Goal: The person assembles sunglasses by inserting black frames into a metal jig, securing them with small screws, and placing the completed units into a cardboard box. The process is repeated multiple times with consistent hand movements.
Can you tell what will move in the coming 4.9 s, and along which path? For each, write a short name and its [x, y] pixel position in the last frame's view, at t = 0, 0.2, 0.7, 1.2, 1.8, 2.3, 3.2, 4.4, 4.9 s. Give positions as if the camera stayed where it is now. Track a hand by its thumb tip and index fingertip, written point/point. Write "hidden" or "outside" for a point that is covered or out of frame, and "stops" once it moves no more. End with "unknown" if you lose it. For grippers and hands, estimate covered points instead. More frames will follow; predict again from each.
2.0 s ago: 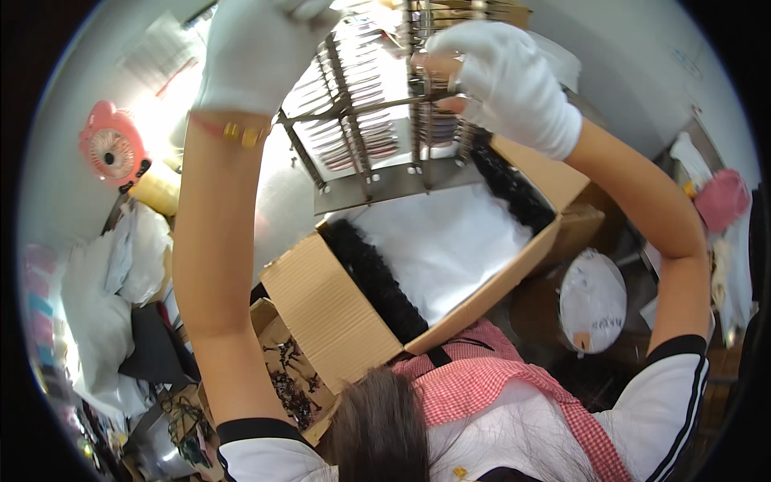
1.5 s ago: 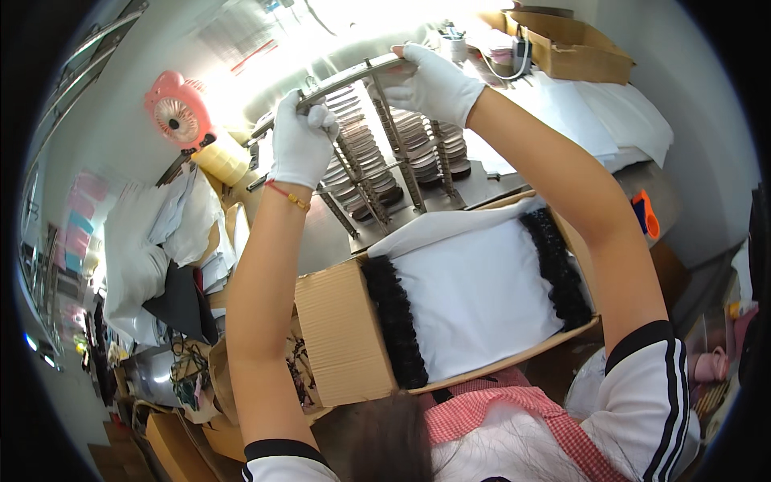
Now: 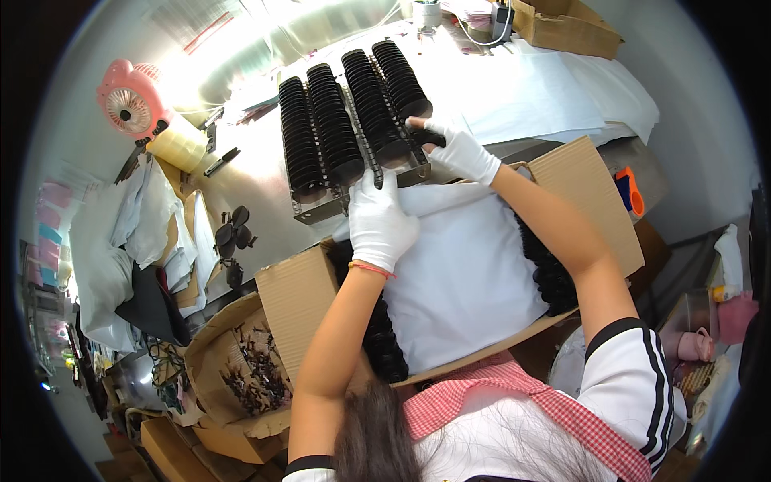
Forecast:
stack of dark lenses: [426, 136] [418, 135] [410, 218] [395, 190] [410, 196] [397, 190] [410, 195] [512, 194] [512, 183]
left hand: [402, 211]/[389, 170] [396, 211]/[386, 175] [403, 185]/[408, 188] [402, 185]/[404, 177] [383, 168]/[403, 164] [407, 185]/[407, 177] [399, 162]/[396, 153] [476, 211]/[481, 196] [490, 191]/[493, 177]
right hand: [430, 150]/[409, 125] [422, 135]/[410, 117] [419, 141]/[426, 105] [401, 124]/[387, 102] [411, 191]/[392, 176] [395, 105]/[387, 85] [425, 141]/[408, 128] [516, 201]/[512, 182] [517, 178]/[514, 171]

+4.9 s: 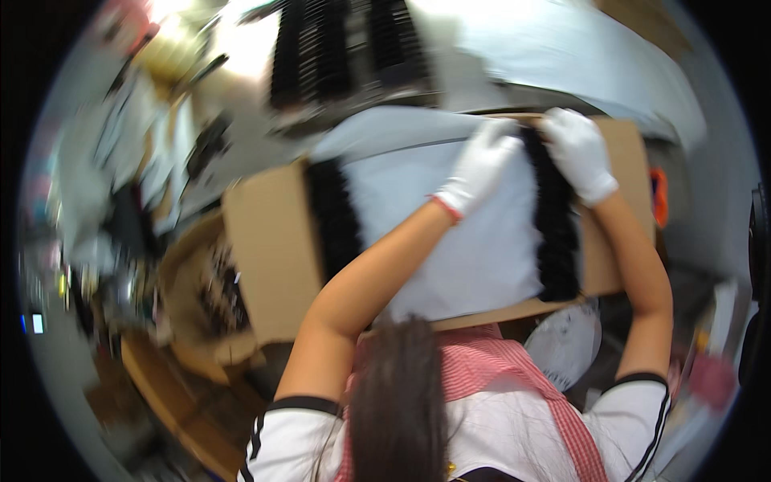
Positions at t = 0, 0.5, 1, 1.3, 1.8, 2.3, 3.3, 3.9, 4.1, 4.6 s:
single dark lens: hidden [217, 269] [200, 237] [190, 215] [196, 195] stops
stack of dark lenses: hidden hidden hidden hidden [336, 81] [337, 72] [303, 48] [355, 108] [370, 111] [369, 107]
left hand: [510, 138]/[517, 123] [229, 265]/[220, 255] [229, 275]/[227, 265] [184, 214]/[181, 209] [271, 128]/[251, 107] [288, 111]/[283, 91] [269, 119]/[262, 108] [364, 107]/[359, 87] [375, 114]/[372, 98] [375, 102]/[376, 93]
right hand: [545, 132]/[543, 124] [488, 136]/[475, 121] [368, 201]/[352, 181] [360, 203]/[345, 186] [370, 105]/[377, 60] [332, 92]/[337, 49] [329, 67]/[311, 48] [326, 55]/[342, 21] [336, 53]/[327, 31] [333, 39]/[312, 22]

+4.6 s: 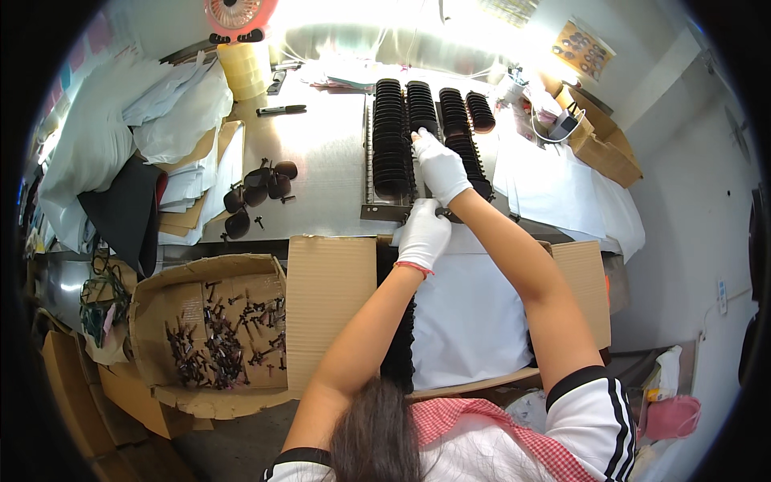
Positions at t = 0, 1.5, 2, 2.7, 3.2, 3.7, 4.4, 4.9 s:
stack of dark lenses: [438, 213] [443, 199] [439, 204] [438, 208] [446, 203] [429, 230] [489, 243] [523, 355]
left hand: [441, 211]/[438, 204] [436, 178]/[437, 178] [448, 205]/[442, 194] [451, 209]/[446, 203] [434, 179]/[432, 174] [423, 217]/[422, 204] [464, 220]/[466, 206] [494, 365]/[507, 340]
right hand: [423, 149]/[415, 128] [436, 135]/[426, 117] [415, 111]/[427, 96] [415, 104]/[408, 90] [431, 117]/[427, 110] [405, 101]/[408, 98] [470, 251]/[469, 218] [519, 365]/[517, 348]

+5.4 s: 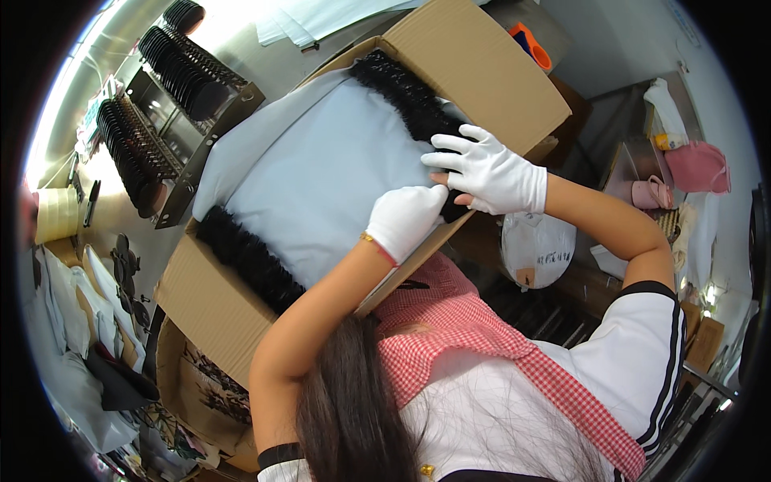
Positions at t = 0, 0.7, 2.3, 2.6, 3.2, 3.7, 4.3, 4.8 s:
stack of dark lenses: hidden hidden [214, 143] [246, 137] [236, 135] [324, 126] [442, 197] [412, 235]
left hand: [435, 217]/[426, 206] [364, 183]/[362, 165] [222, 125]/[223, 124] [249, 132]/[244, 117] [245, 126]/[244, 110] [321, 118]/[307, 91] [430, 212]/[423, 191] [184, 191]/[142, 173]
right hand: [459, 203]/[442, 176] [399, 142]/[362, 108] [181, 23]/outside [191, 31]/[184, 21] [195, 11]/[187, 6] [329, 146]/[319, 109] [450, 195]/[443, 178] [347, 192]/[315, 171]

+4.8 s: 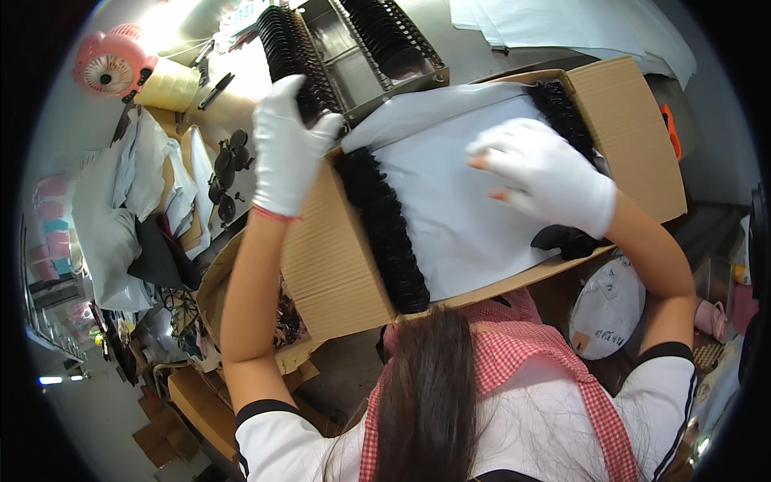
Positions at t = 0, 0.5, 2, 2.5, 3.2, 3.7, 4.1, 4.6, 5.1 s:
stack of dark lenses: [316, 102] [294, 93] [381, 104] [323, 104] [368, 110] [381, 75] [349, 90] [375, 103] [381, 81]
left hand: [345, 119]/[308, 82] [310, 106]/[275, 86] [315, 82]/[294, 76] [311, 112]/[304, 106] [299, 51]/[272, 39] [288, 55]/[280, 47] [323, 96]/[331, 91] [290, 25]/outside [293, 28]/[292, 22]
right hand: [501, 193]/[485, 163] [368, 116]/[351, 106] [380, 118]/[351, 100] [312, 131]/[298, 63] [363, 141]/[348, 103] [364, 97]/[346, 53] [338, 111]/[332, 55] [375, 122]/[359, 97] [360, 101]/[361, 62]

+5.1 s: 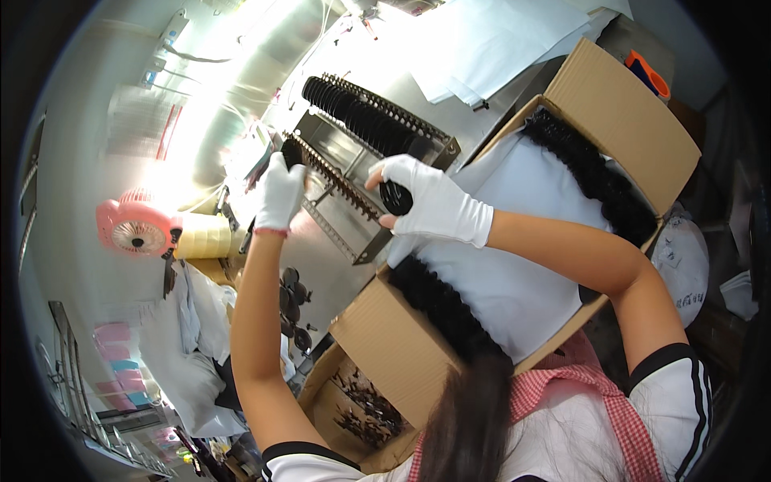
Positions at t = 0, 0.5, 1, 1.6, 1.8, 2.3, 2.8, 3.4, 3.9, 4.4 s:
stack of dark lenses: [588, 293] [588, 293] [588, 293] [588, 293] [588, 293] [588, 293] [588, 293] [588, 293] [596, 280] [615, 261]
stack of dark lenses: [395, 196] [443, 312] [528, 345] [531, 326] [514, 343] [501, 352] [497, 364] [504, 358] hidden hidden
left hand: [295, 165]/[290, 158] [453, 300]/[443, 255] [515, 378]/[500, 330] [483, 363]/[494, 351] [478, 358]/[492, 335] [476, 351]/[491, 327] [493, 382]/[492, 341] [510, 368]/[509, 335] [512, 364]/[513, 352] [518, 374]/[510, 354]
right hand: [386, 222]/[370, 186] [443, 332]/[412, 292] [547, 354]/[528, 328] [547, 328]/[529, 309] [532, 343]/[510, 326] [521, 357]/[501, 334] [521, 358]/[501, 339] [521, 354]/[514, 348] [585, 274]/[584, 270] [593, 253]/[594, 241]

